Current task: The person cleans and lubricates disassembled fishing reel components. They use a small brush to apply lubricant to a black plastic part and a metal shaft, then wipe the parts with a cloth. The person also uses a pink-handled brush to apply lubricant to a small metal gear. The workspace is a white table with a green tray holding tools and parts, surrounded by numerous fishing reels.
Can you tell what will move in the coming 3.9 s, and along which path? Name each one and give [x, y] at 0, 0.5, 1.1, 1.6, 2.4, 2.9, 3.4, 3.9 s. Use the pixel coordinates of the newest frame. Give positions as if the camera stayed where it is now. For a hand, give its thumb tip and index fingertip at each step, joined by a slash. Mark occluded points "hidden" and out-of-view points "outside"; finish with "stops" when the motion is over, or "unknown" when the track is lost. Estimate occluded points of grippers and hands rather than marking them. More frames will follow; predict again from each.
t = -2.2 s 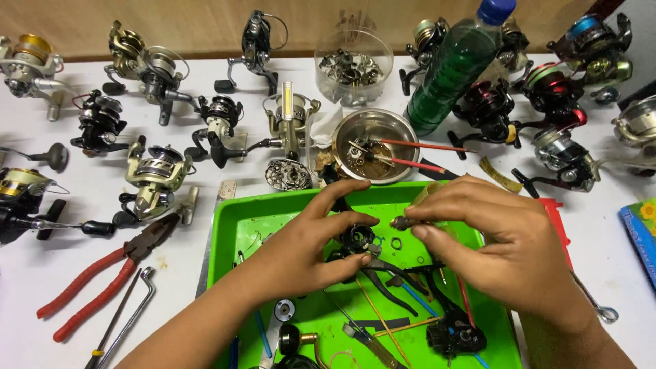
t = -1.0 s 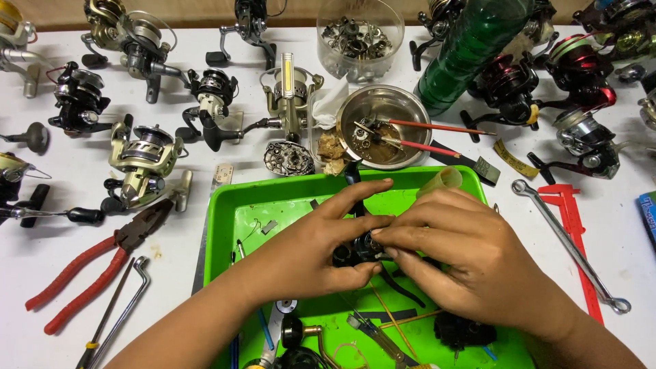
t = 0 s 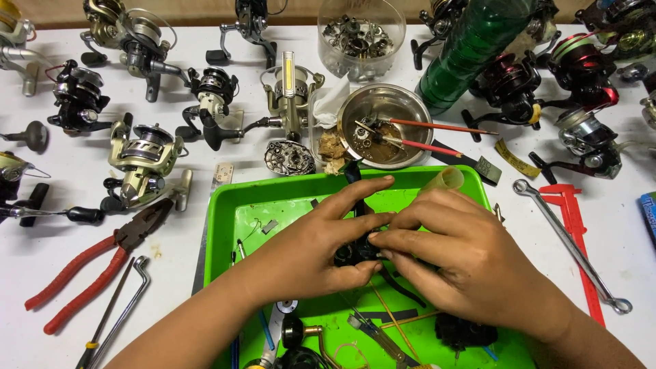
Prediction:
right hand: [385, 249]/[373, 240] [385, 247]/[373, 236] [386, 246]/[376, 239] [387, 247]/[380, 239] [387, 254]/[381, 238] [390, 247]/[383, 234] [392, 244]/[389, 236] [385, 240]/[395, 236]

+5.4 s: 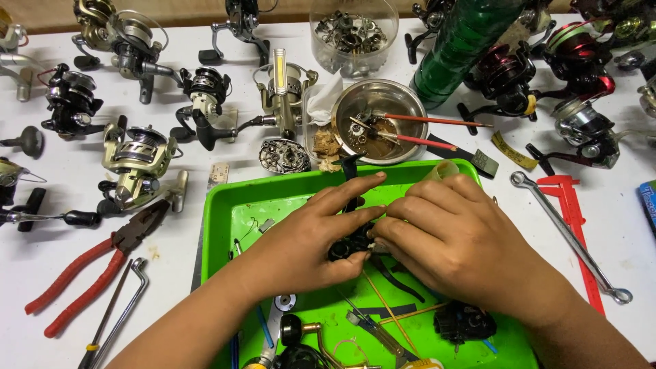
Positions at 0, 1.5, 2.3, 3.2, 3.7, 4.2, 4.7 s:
black fishing reel body: [352, 242] [352, 245] [352, 245] [353, 229] [352, 222] stops
left hand: [363, 255]/[390, 208] [367, 259]/[394, 221] [369, 260]/[393, 223] [360, 239]/[372, 201] [350, 232]/[359, 202] stops
right hand: [375, 236]/[386, 228] [377, 244]/[379, 236] [378, 247]/[379, 237] [375, 222]/[383, 218] [373, 218]/[381, 212] [370, 217]/[381, 217] [369, 215]/[385, 217]

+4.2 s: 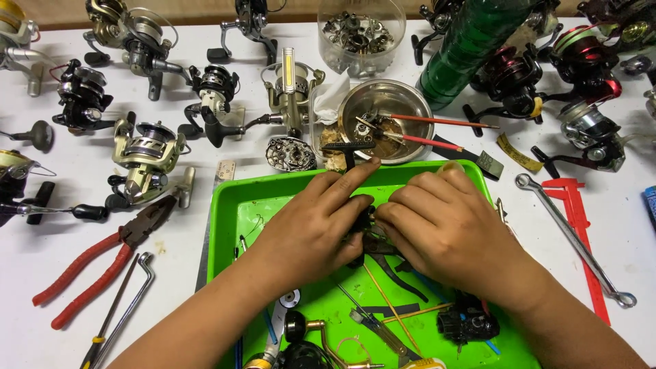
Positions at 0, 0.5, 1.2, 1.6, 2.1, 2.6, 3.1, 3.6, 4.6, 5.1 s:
black fishing reel body: [360, 222] [360, 220] [359, 220] [358, 221] [358, 219] [358, 219] [359, 219] [359, 226] [355, 241] [354, 242]
small metal pinion gear with bearing: [373, 217] [373, 216] [373, 214] [373, 215] [373, 214] [373, 209] [372, 213] [373, 221] [371, 239] [371, 239]
left hand: [358, 230]/[366, 204] [355, 229]/[368, 201] [355, 229]/[368, 200] [357, 231]/[370, 199] [358, 230]/[369, 199] [360, 228]/[368, 198] [360, 232]/[371, 200] [367, 242]/[382, 212] [362, 260]/[394, 232] [356, 257]/[398, 230]
right hand: [377, 215]/[387, 215] [376, 213]/[391, 215] [375, 214]/[396, 220] [378, 215]/[394, 217] [377, 214]/[392, 215] [382, 213]/[383, 209] [382, 218]/[381, 211] [375, 224]/[379, 213] [381, 240]/[370, 231] [379, 241]/[372, 229]

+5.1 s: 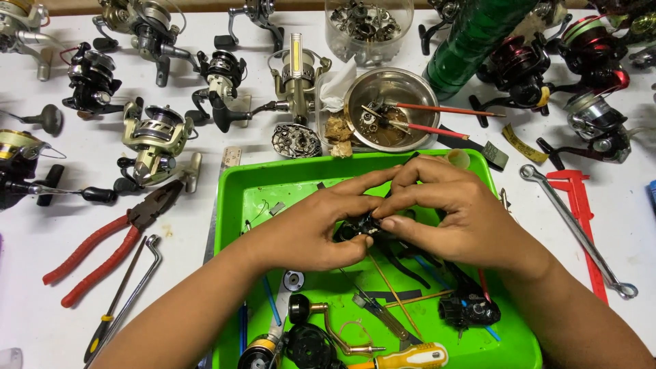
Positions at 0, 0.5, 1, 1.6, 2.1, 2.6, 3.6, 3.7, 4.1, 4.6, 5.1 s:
black fishing reel body: [358, 224] [356, 217] [356, 211] [360, 210] [361, 210] [363, 204] stops
small metal pinion gear with bearing: [375, 221] [376, 210] [375, 206] [377, 205] [378, 204] [379, 199] stops
left hand: [360, 240]/[401, 214] [360, 232]/[394, 201] [359, 226]/[386, 194] [363, 224]/[383, 191] [364, 223]/[382, 190] [363, 215]/[379, 181] [365, 216]/[378, 184] [364, 218]/[380, 185] [366, 218]/[383, 186] [364, 214]/[379, 184] [364, 213]/[378, 182]
right hand: [382, 223]/[376, 212] [379, 212]/[389, 204] [379, 203]/[397, 205] [381, 203]/[402, 205] [379, 203]/[402, 208] [384, 203]/[400, 201] [381, 206]/[398, 199] [381, 202]/[401, 205] [381, 204]/[402, 209] [381, 205]/[398, 199] [380, 199]/[404, 203]

